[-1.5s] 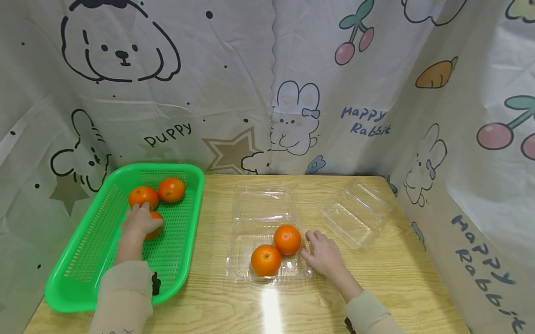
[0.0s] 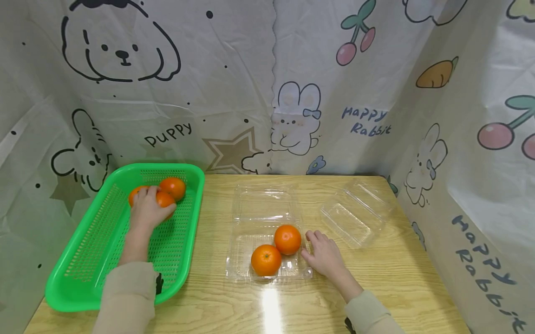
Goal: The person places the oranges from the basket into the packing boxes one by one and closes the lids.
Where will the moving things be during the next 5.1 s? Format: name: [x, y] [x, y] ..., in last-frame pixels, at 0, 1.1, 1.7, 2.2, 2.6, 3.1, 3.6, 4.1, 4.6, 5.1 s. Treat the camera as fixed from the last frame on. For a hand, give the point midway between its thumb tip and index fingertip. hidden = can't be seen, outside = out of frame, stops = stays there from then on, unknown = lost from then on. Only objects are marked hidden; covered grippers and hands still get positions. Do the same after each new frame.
orange: [162, 203] [182, 190] [197, 187] [213, 190] [224, 194] [236, 202] [245, 215] [248, 225] [248, 235] [249, 238]
left hand: [165, 196] [185, 185] [200, 184] [216, 186] [227, 192] [239, 200] [249, 214] [252, 225] [251, 236] [251, 240]

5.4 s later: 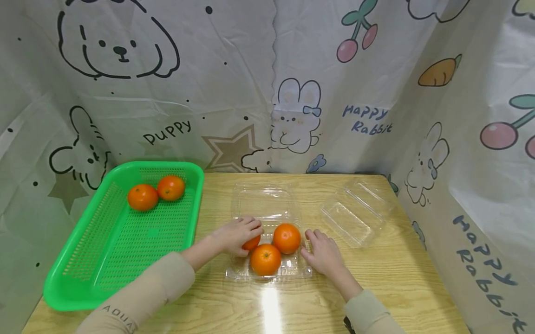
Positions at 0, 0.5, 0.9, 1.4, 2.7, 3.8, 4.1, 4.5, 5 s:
left hand: [251, 240] [252, 241] [252, 242] [252, 243] [230, 200] [228, 197] [228, 196] [228, 193] [227, 187]

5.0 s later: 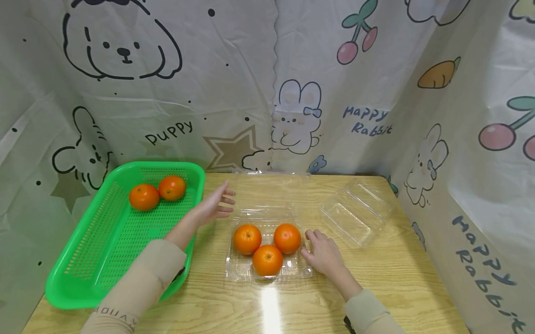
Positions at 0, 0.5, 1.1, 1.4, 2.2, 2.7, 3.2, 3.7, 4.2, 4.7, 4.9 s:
clear plastic clamshell box: [267, 229] [268, 230] [268, 232] [268, 233] [268, 237] [268, 239] [269, 241] [269, 244] stops
left hand: [228, 187] [231, 182] [233, 181] [233, 183] [233, 191] [234, 198] [233, 203] [235, 211] [237, 216] [237, 223] [237, 226]
right hand: [297, 241] [297, 241] [297, 241] [297, 241] [300, 229] [312, 208] [307, 208] [305, 213] [304, 220] [303, 226] [302, 229]

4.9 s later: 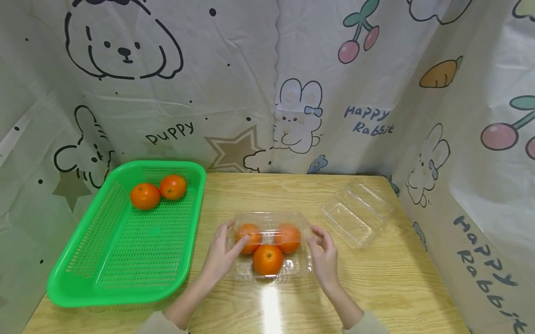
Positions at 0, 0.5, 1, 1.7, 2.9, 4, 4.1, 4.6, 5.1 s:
left hand: [237, 225] [237, 233] [237, 243] [237, 251] [225, 255] [228, 268] [227, 268] [227, 267] [225, 259]
right hand: [302, 229] [300, 236] [299, 243] [297, 250] [303, 254] [301, 267] [301, 267] [302, 266] [305, 257]

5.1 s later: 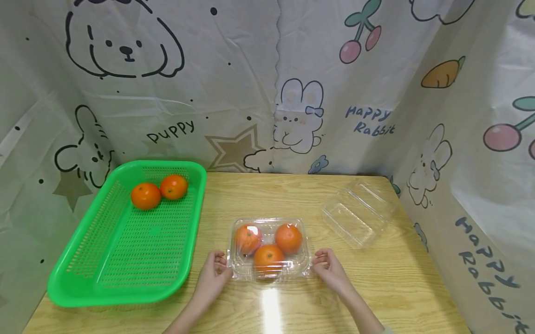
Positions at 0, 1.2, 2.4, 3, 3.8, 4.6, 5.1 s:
orange: [248, 238] [248, 238] [250, 228] [251, 215] [251, 199] [251, 188] [251, 183]
clear plastic clamshell box: [269, 249] [268, 249] [269, 237] [270, 223] [269, 207] [268, 194] [267, 188]
left hand: [226, 259] [246, 258] [248, 245] [249, 231] [250, 212] [249, 199] [249, 193]
right hand: [305, 257] [285, 257] [284, 246] [283, 232] [282, 214] [279, 201] [278, 195]

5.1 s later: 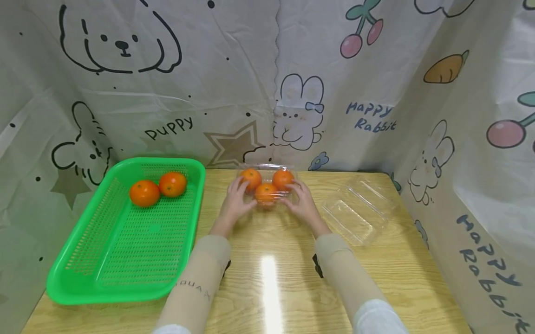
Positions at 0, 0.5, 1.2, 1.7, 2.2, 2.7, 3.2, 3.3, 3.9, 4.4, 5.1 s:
right hand: [278, 192] [277, 188] [276, 185] [275, 184] [277, 184] [294, 187] [323, 196] [329, 198] [357, 209] [369, 217] [379, 220]

